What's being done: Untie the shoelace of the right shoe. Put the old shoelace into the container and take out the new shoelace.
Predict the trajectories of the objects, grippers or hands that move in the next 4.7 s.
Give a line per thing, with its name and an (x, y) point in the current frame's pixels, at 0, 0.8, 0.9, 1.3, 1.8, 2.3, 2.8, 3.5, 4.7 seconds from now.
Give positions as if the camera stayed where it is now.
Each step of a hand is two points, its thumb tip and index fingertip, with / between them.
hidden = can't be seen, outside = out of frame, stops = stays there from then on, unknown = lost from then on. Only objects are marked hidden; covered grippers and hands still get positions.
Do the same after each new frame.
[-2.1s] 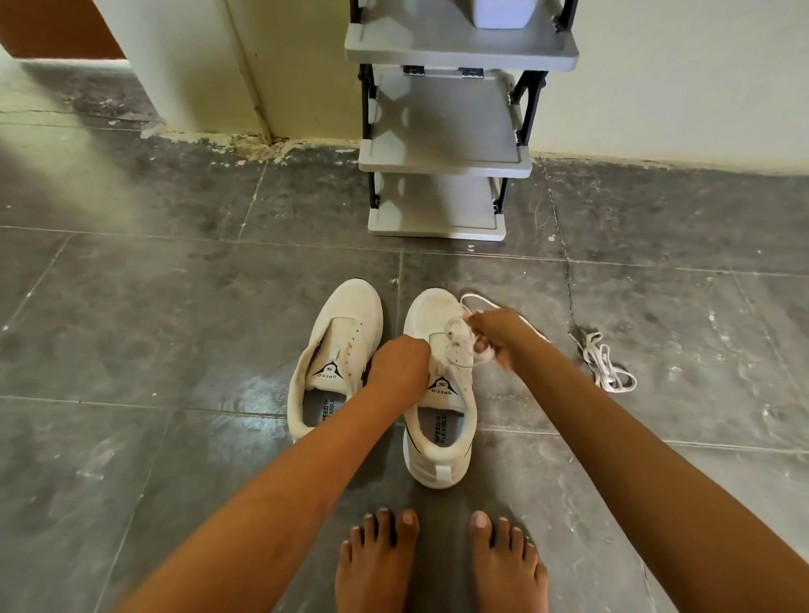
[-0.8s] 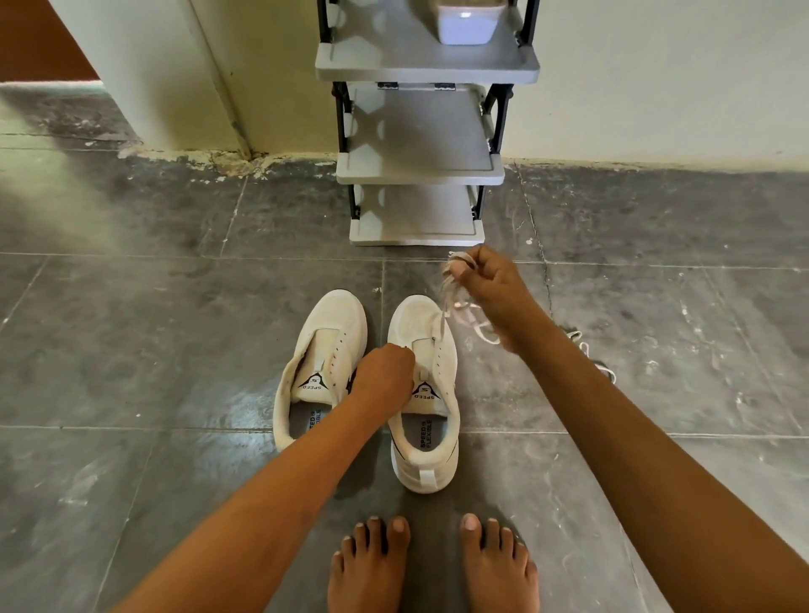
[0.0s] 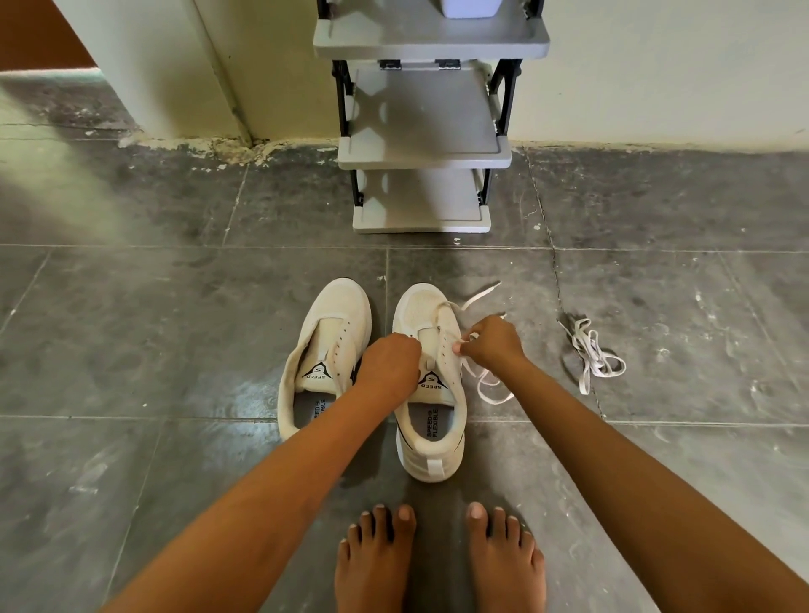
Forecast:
old off-white shoelace: (473, 349) (446, 292) (452, 311) (447, 329) (495, 261) (471, 311) (713, 283) (631, 346) (663, 363)
small white plastic container: (470, 8) (470, 8) (470, 8) (470, 8) (470, 8) (470, 8) (470, 8) (470, 8) outside
left hand: (408, 358)/(405, 357) (409, 357)/(405, 358) (409, 356)/(405, 358) (408, 358)/(406, 357) (408, 359)/(408, 356) (416, 359)/(409, 354) (493, 313)/(490, 320) (521, 328)/(520, 318) (453, 1)/outside
right hand: (451, 346)/(464, 344) (442, 262)/(442, 270) (450, 282)/(454, 289) (439, 330)/(452, 328) (503, 234)/(488, 233) (465, 275)/(463, 282) (660, 218)/(669, 234) (618, 319)/(612, 323) (502, 65)/(527, 7)

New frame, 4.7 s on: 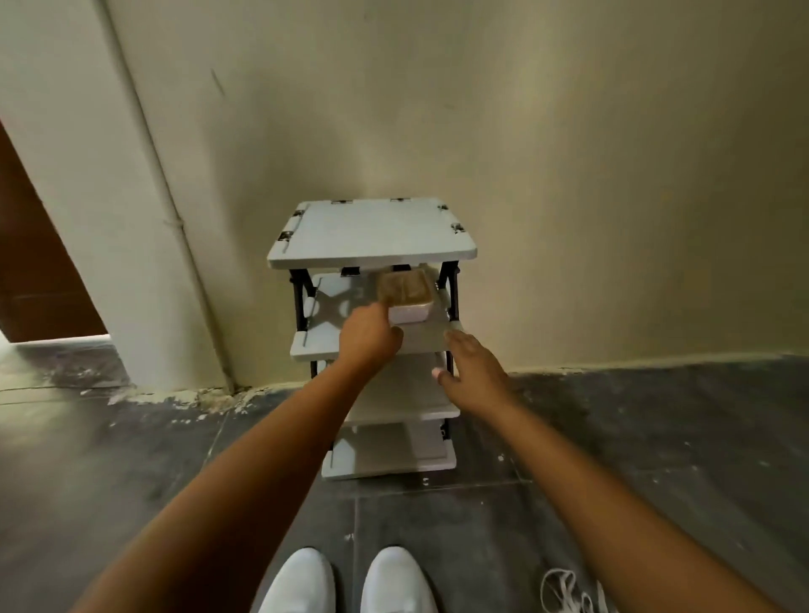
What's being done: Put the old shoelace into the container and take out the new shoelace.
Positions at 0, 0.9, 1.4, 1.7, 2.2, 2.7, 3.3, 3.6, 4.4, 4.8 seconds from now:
small white plastic container: (407, 303) (460, 424) (518, 573) (505, 582) (496, 610) outside outside outside (355, 574) (304, 576)
translucent beige container lid: (406, 287) (468, 417) (524, 581) (506, 586) (504, 588) outside outside outside stops
new white shoelace: hidden (466, 424) (513, 581) (509, 594) outside outside outside outside (357, 589) (114, 610)
new white shoelace: hidden (466, 424) (513, 581) (509, 594) outside outside outside outside (357, 589) (114, 610)
left hand: (392, 326)/(391, 306) (439, 465)/(437, 429) outside/(493, 589) outside/(515, 578) outside/(501, 518) (434, 555)/(444, 545) (468, 570)/(479, 573) (465, 576)/(465, 554) outside/(367, 584) outside/(122, 610)
right hand: (433, 364)/(444, 324) (496, 464)/(472, 457) (560, 548)/(502, 543) (532, 549)/(472, 552) (509, 561)/(473, 572) (516, 587)/(484, 596) (595, 602)/(546, 600) (576, 601)/(526, 597) (374, 550)/(331, 575) (323, 536)/(280, 562)

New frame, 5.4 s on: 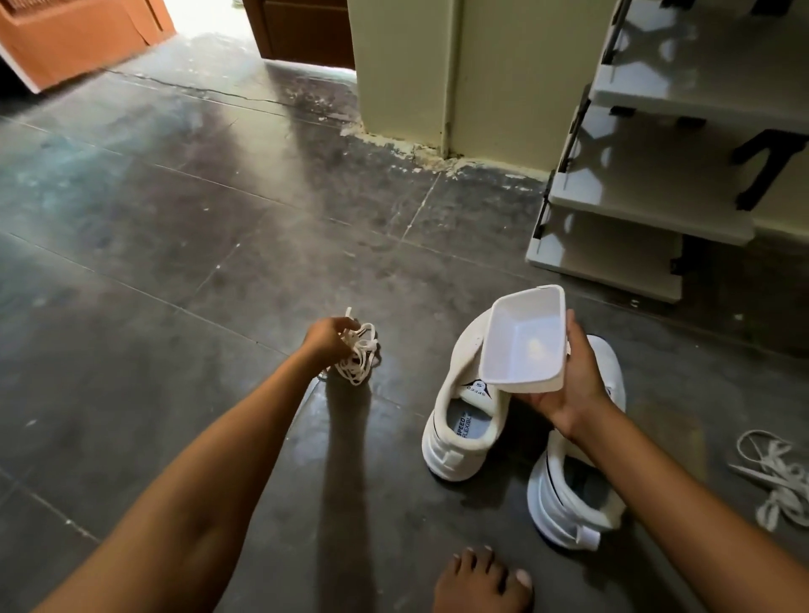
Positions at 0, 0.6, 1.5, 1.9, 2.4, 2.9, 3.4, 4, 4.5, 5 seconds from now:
small white plastic container: (525, 339) (731, 433) (777, 499) (778, 504) (767, 485) (787, 429) (743, 434) (754, 414) (739, 425) (691, 430)
translucent beige container lid: (664, 442) (664, 442) (676, 462) (686, 461) (737, 428) outside (778, 435) (773, 412) (754, 425) (704, 432)
left hand: (346, 350)/(358, 329) (568, 370)/(592, 365) (657, 430)/(653, 412) (661, 474)/(665, 411) (702, 412)/(697, 409) (806, 455)/outside (764, 474)/outside (737, 421)/(740, 415) (713, 447)/(710, 415) (715, 354)/(675, 375)
right hand: (563, 313)/(515, 321) outside/(738, 409) outside/(786, 479) outside/(785, 483) outside/(776, 464) outside/(766, 389) outside/(730, 400) outside/(753, 393) outside/(739, 391) (781, 374)/(717, 396)

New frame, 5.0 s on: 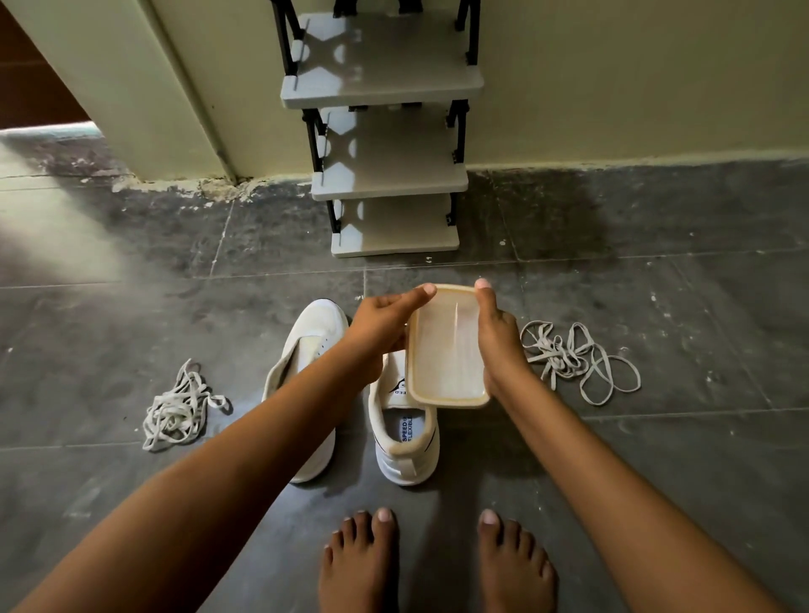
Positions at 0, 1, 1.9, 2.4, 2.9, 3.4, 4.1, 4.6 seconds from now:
small white plastic container: (449, 346) (402, 33) (414, 35) stops
translucent beige container lid: (449, 345) (400, 7) (414, 16) stops
new white shoelace: (181, 408) (181, 408) (181, 408) (181, 408) (182, 406) (89, 387) (280, 6) (371, 185)
left hand: (429, 284)/(424, 309) (369, 36)/(364, 48) (304, 144)/(307, 136) (128, 418)/(132, 405) (166, 415)/(165, 413) (44, 304)/(44, 313) outside (251, 194)/(261, 201)
right hand: (482, 280)/(461, 312) (438, 107)/(467, 57) (356, 195)/(366, 160) (201, 389)/(205, 359) (231, 379)/(230, 353) (203, 327)/(201, 295) (285, 7)/(270, 34) (421, 163)/(427, 176)

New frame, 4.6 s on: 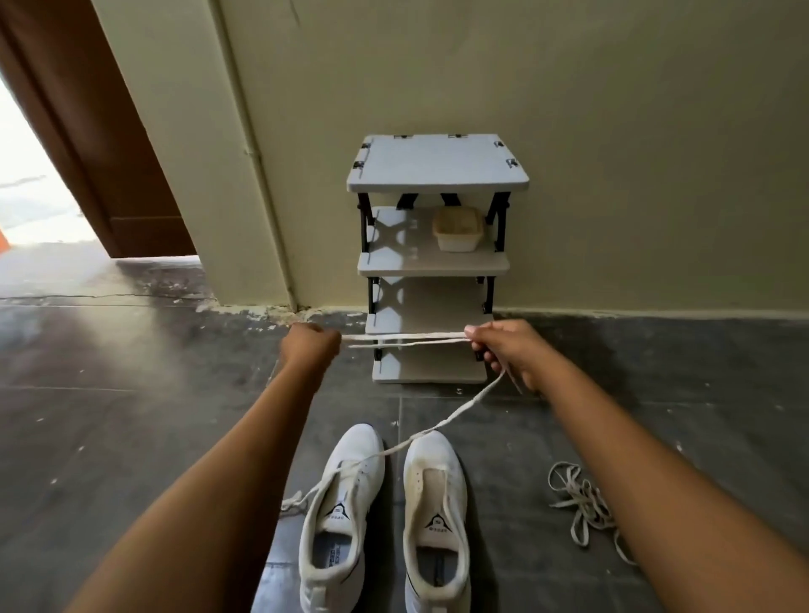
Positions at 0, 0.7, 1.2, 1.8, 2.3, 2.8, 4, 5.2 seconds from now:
new white shoelace: (423, 341) (439, 349) (446, 340) (458, 368) (463, 340) (457, 389) (419, 341) (425, 366)
left hand: (330, 341)/(338, 347) (423, 343)/(419, 347) (361, 337)/(365, 341) (422, 344)/(441, 335) (428, 357)/(434, 368) (397, 331)/(407, 352) (401, 325)/(405, 326) (410, 312)/(417, 317)
right hand: (464, 329)/(468, 340) (453, 334)/(461, 338) (499, 335)/(476, 312) (472, 329)/(463, 297) (522, 295)/(547, 280) (513, 358)/(523, 360) (432, 342)/(424, 343) (412, 323)/(404, 333)

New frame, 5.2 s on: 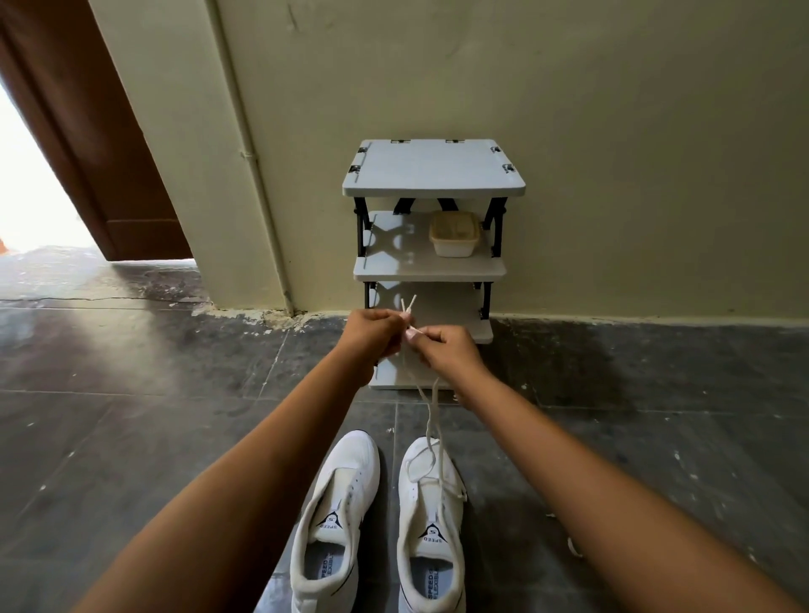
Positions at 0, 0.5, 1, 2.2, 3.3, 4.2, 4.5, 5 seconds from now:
new white shoelace: (420, 373) (408, 378) (420, 377) (423, 372) (421, 386) (415, 357) (398, 359) (441, 425)
left hand: (405, 318)/(413, 323) (411, 319)/(417, 320) (422, 321)/(425, 316) (419, 309)/(427, 311) (289, 330)/(301, 331) (367, 350)/(364, 360) (330, 354)/(325, 364) (356, 333)/(376, 345)
right hand: (407, 329)/(399, 339) (424, 319)/(415, 309) (429, 319)/(431, 308) (427, 313)/(431, 306) (503, 402)/(504, 415) (465, 363)/(455, 387) (478, 369)/(471, 376) (530, 333)/(520, 338)

